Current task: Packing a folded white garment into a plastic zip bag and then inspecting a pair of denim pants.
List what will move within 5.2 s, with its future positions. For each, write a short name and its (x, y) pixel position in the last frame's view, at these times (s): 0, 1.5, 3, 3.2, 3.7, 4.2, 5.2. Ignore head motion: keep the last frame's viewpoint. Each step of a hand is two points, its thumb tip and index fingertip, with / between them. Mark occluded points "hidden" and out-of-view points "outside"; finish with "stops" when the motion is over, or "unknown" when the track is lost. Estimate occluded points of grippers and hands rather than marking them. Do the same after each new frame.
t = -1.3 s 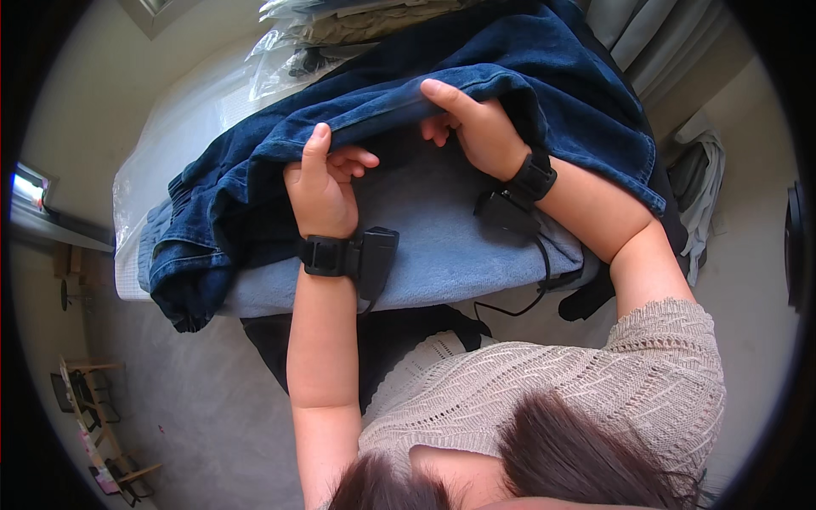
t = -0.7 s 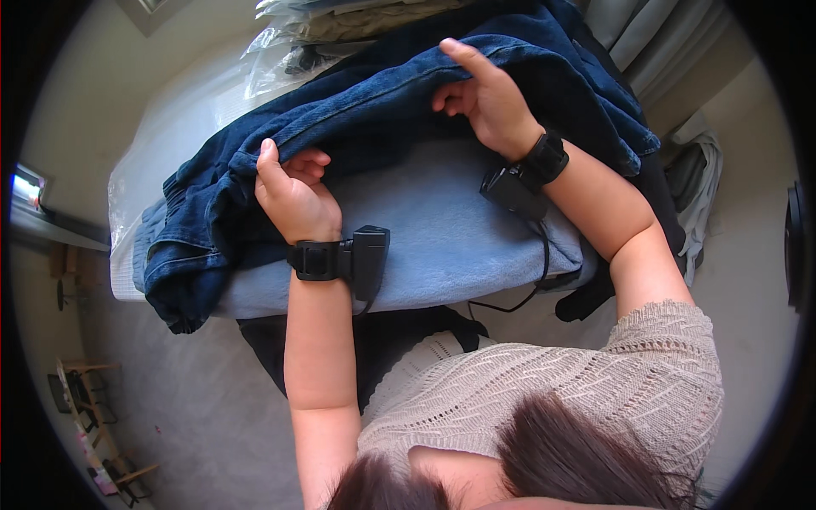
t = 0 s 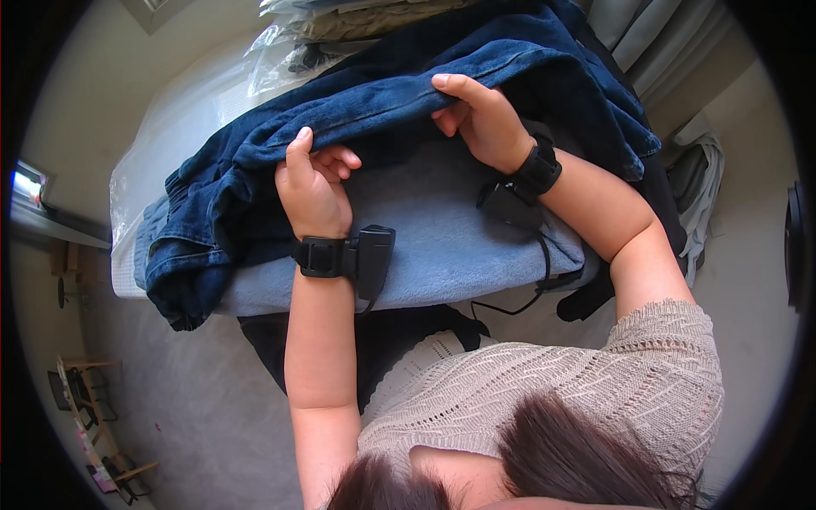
dark blue denim pants: (372, 108) (344, 120) stops
left hand: (304, 129)/(328, 136) (334, 110)/(367, 120) (319, 118)/(356, 123) (324, 116)/(362, 126) (307, 121)/(341, 125) (328, 117)/(367, 126) (330, 120)/(367, 127)
right hand: (444, 74)/(434, 98) (427, 93)/(422, 120) (425, 93)/(429, 117) (424, 94)/(427, 116) (427, 92)/(418, 131) (424, 95)/(414, 133) (476, 62)/(447, 92)

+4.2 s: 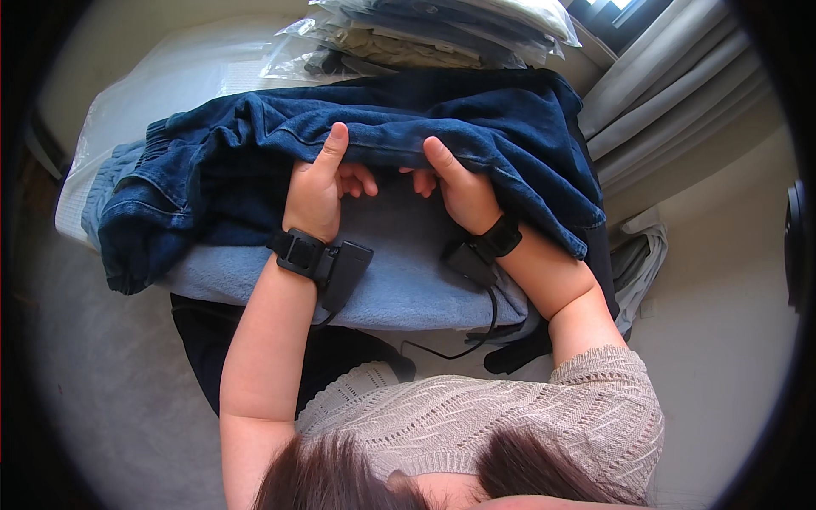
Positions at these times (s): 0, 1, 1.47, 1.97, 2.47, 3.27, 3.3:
left hand: (344, 122)/(372, 144) (345, 126)/(371, 145) (275, 123)/(303, 129) (321, 121)/(350, 128) (309, 122)/(332, 134) (339, 127)/(360, 139) (342, 128)/(362, 140)
right hand: (438, 134)/(412, 164) (493, 121)/(454, 138) (459, 105)/(434, 119) (443, 127)/(429, 141) (435, 132)/(421, 150) (435, 132)/(412, 150) (435, 133)/(412, 150)

